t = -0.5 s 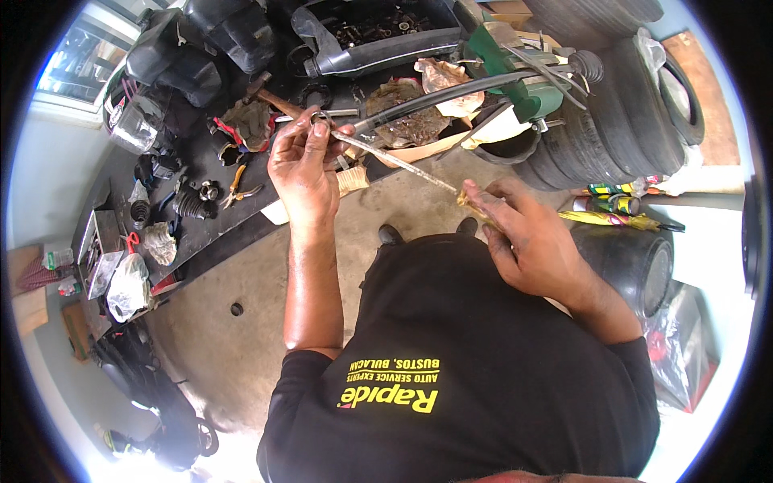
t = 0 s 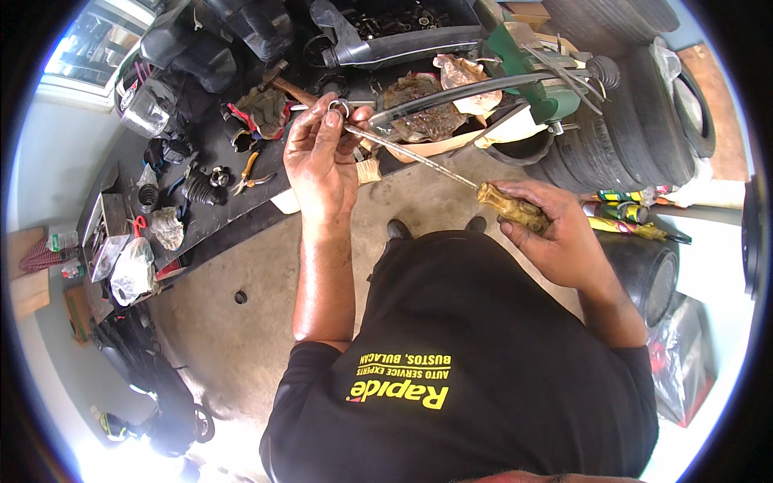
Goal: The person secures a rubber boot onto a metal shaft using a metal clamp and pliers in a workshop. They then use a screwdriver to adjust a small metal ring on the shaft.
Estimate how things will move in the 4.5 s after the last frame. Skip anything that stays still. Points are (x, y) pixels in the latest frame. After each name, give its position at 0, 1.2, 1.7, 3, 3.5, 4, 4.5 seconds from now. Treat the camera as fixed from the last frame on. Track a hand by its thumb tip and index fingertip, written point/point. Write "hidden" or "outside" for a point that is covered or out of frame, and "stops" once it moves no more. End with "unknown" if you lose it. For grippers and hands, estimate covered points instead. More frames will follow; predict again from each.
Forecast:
yellow-handled screwdriver: (461, 181) (473, 182) (481, 186) (623, 188) (624, 183) (609, 186) (625, 186)
small metal ring: (338, 110) (347, 102) (371, 111) (592, 110) (597, 104) (591, 109) (602, 101)
left hand: (325, 116)/(324, 102) (336, 112)/(340, 100) (361, 111)/(368, 108) (589, 106)/(590, 109) (596, 99)/(596, 103) (590, 107)/(589, 113) (602, 97)/(599, 104)
right hand: (505, 229)/(501, 191) (510, 228)/(500, 193) (516, 229)/(503, 198) (639, 222)/(630, 201) (641, 217)/(631, 197) (626, 213)/(613, 199) (644, 217)/(628, 194)

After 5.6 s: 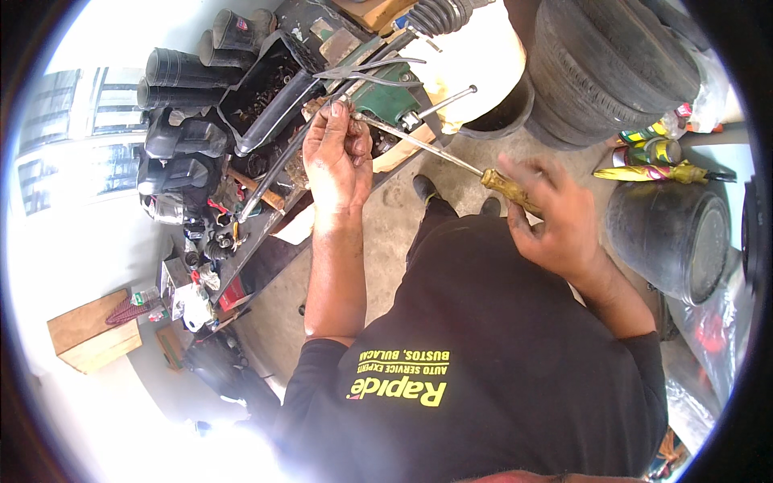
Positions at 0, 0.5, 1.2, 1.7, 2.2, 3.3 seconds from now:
yellow-handled screwdriver: (470, 169) (464, 172) (450, 151) (384, 189) (376, 199) (351, 205)
small metal ring: (344, 104) (342, 105) (310, 140) (251, 214) (256, 209) (254, 217)
left hand: (334, 104)/(345, 108) (331, 106)/(341, 113) (303, 149)/(313, 144) (249, 217)/(250, 215) (257, 216)/(255, 206) (256, 220)/(252, 212)
right hand: (515, 205)/(500, 158) (511, 197)/(489, 179) (497, 176)/(469, 149) (411, 213)/(397, 191) (388, 232)/(390, 207) (366, 236)/(365, 214)

